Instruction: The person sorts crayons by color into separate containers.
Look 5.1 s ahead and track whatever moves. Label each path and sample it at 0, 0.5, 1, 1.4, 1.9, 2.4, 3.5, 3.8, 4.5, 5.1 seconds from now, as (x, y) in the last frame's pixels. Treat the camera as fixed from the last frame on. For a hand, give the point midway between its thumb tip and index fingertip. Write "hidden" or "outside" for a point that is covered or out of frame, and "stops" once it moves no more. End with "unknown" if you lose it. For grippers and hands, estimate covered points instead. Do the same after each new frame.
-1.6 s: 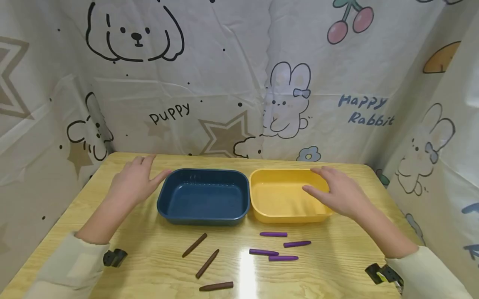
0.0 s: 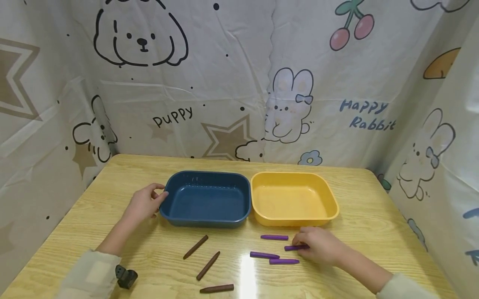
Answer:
purple crayon: (297, 247) (297, 247) (287, 233) (273, 217) (253, 208) (240, 207) (212, 208) stops
right hand: (292, 246) (292, 244) (284, 233) (270, 218) (250, 209) (237, 207) (211, 208) (207, 209) (208, 207) (212, 205)

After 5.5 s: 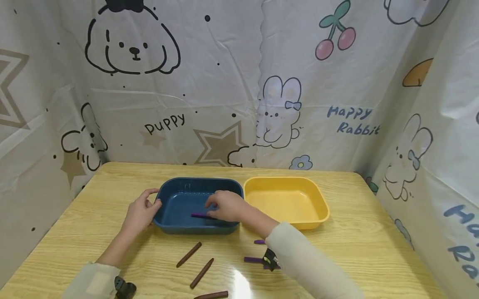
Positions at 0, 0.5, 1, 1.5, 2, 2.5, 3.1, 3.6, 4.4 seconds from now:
purple crayon: (273, 267) (273, 267) (273, 267) (273, 267) (273, 267) (278, 266) (279, 265) (272, 250) (255, 226)
right hand: (207, 210) (219, 216) (238, 224) (257, 236) (271, 257) (278, 266) (278, 263) (272, 249) (255, 226)

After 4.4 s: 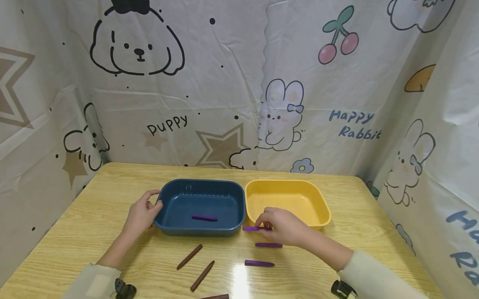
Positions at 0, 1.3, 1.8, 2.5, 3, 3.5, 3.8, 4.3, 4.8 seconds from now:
purple crayon: (257, 228) (233, 208) (223, 204) (211, 207) (208, 212) stops
right hand: (257, 228) (234, 208) (225, 204) (212, 205) (210, 209) (208, 211) (207, 211) (209, 212) (212, 213)

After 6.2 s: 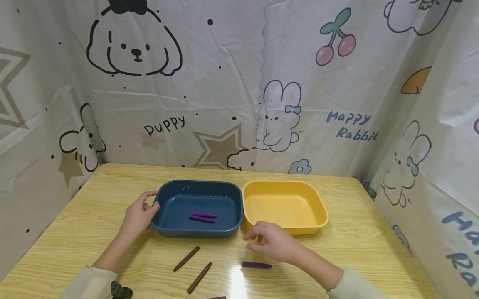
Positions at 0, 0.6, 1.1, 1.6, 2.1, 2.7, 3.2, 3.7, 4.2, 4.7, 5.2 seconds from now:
purple crayon: (257, 265) (257, 265) (254, 264) (253, 259) (250, 240) (237, 217) (224, 210) (216, 207) (210, 206) (205, 210) (205, 210)
right hand: (245, 241) (249, 257) (247, 263) (246, 258) (243, 240) (230, 217) (218, 209) (211, 207) (205, 205) (202, 207) (202, 206)

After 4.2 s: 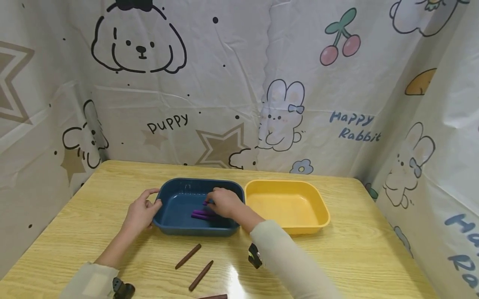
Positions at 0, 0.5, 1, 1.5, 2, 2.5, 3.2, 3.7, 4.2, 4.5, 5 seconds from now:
right hand: (207, 203) (204, 205) (204, 204) (211, 203) (219, 210) (235, 223) (263, 242) (268, 245) (269, 244) (269, 244) (265, 243)

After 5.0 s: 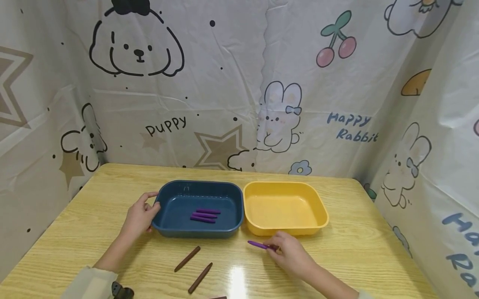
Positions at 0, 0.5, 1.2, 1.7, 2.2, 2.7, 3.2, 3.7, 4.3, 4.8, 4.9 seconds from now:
purple crayon: (260, 245) (250, 226) (229, 208) (218, 204) (213, 201) (209, 202) (210, 206) stops
right hand: (263, 245) (254, 227) (233, 208) (222, 204) (216, 202) (213, 202) (214, 204) (213, 203) (221, 195) (241, 190) (247, 191)

